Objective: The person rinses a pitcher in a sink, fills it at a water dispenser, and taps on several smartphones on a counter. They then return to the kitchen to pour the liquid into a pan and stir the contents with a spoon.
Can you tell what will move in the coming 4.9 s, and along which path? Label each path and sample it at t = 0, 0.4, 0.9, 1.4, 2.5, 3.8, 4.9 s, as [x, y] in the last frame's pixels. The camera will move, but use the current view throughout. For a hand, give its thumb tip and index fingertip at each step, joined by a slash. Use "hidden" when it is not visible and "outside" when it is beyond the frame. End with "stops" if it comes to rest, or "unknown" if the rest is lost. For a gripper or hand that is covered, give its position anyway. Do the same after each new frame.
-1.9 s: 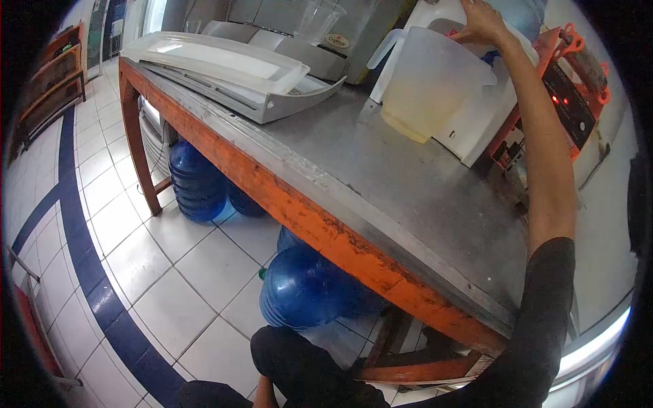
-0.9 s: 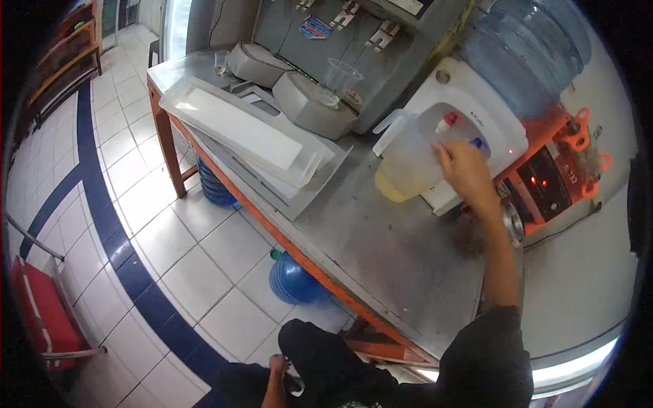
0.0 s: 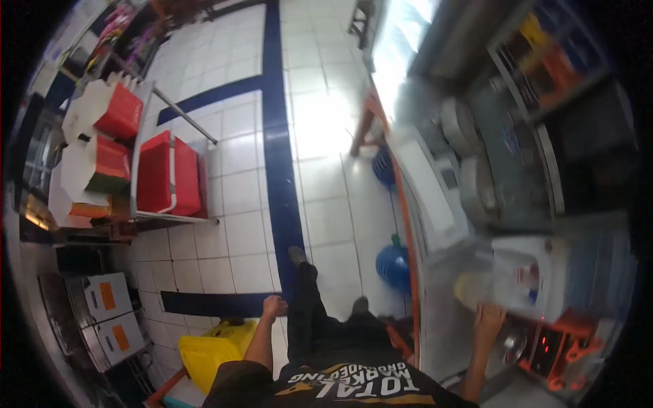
clear plastic bag with red food box: hidden hidden [122, 20] [122, 20] [122, 20] [124, 25] outside
left hand: [280, 298]/[283, 298] [236, 195]/[237, 196] [194, 90]/[196, 95] [175, 38]/[177, 39] [156, 18]/[156, 20] [117, 21]/[117, 22] outside
right hand: [482, 306]/[486, 307] [426, 214]/[440, 216] [237, 34]/[240, 32] [238, 34]/[242, 38] outside outside outside

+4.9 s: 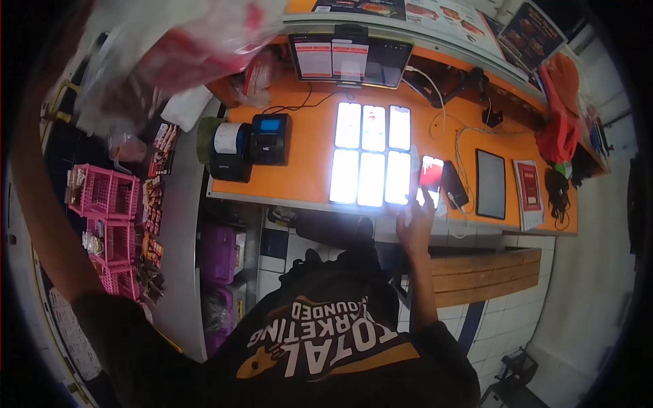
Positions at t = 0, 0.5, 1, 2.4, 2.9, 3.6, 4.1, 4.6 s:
clear plastic bag with red food box: [179, 51] hidden hidden outside stops

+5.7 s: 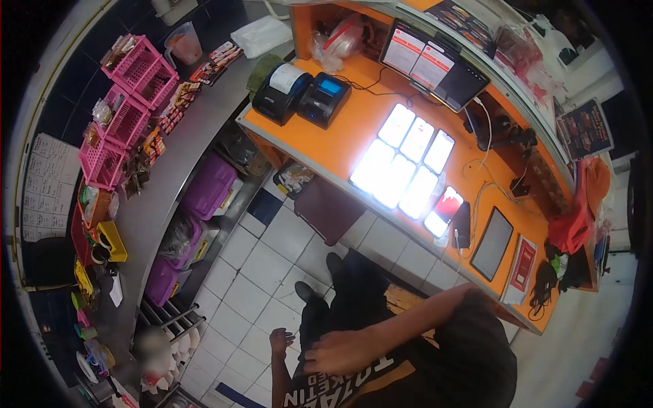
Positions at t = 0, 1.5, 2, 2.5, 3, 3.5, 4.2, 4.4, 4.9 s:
left hand: [284, 329]/[285, 328] [283, 354]/[285, 352] outside outside outside outside outside outside outside
right hand: [332, 372]/[311, 367] outside outside outside unknown

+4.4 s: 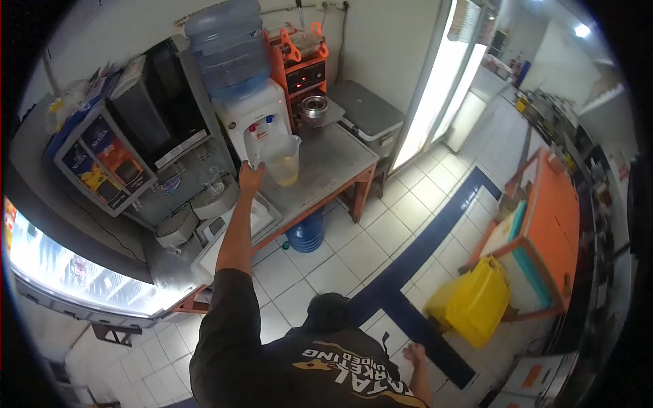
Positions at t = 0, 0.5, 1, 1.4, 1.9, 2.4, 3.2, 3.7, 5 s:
translucent plastic pitcher: [283, 160] [290, 165] [420, 134] [491, 112] [523, 113] [550, 128] [589, 180] [602, 203] [605, 210]
left hand: [260, 165]/[249, 164] [275, 159]/[268, 159] [414, 125]/[412, 124] [491, 104]/[490, 105] [522, 106]/[521, 105] [550, 121]/[549, 120] [590, 171]/[590, 172] [604, 198]/[603, 197] [606, 208]/[606, 207]
right hand: [404, 346]/[405, 348] [442, 283]/[441, 288] [486, 194]/[486, 198] [509, 147]/[509, 150] [532, 136]/[532, 138] [554, 132]/[554, 133] [585, 183]/[586, 185] [597, 212]/[596, 215] [603, 231]/[602, 232]

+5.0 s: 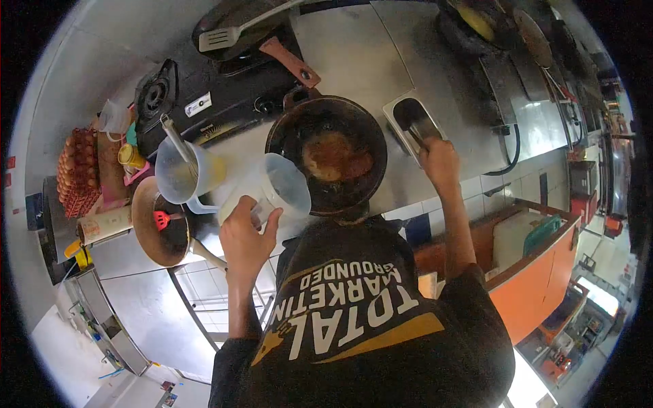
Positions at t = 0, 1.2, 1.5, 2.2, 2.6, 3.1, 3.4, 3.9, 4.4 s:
translucent plastic pitcher: [267, 192] [245, 203] stops
metal spoon: [415, 133] [319, 175] [317, 161] [342, 163] [354, 167] [350, 145] [352, 164] [331, 168] [332, 140]
left hand: [276, 212]/[257, 211] [328, 203]/[334, 207] [311, 190]/[313, 168] [328, 194]/[332, 173] [339, 194]/[347, 169] [338, 172]/[335, 151] [341, 187]/[341, 167] [317, 190]/[323, 170] [319, 166]/[324, 147]
right hand: [426, 150]/[430, 146] [342, 217]/[342, 210] [348, 213]/[351, 207] [360, 195]/[366, 197] [366, 192]/[369, 193] [366, 192]/[370, 187] [367, 191]/[373, 189] stops

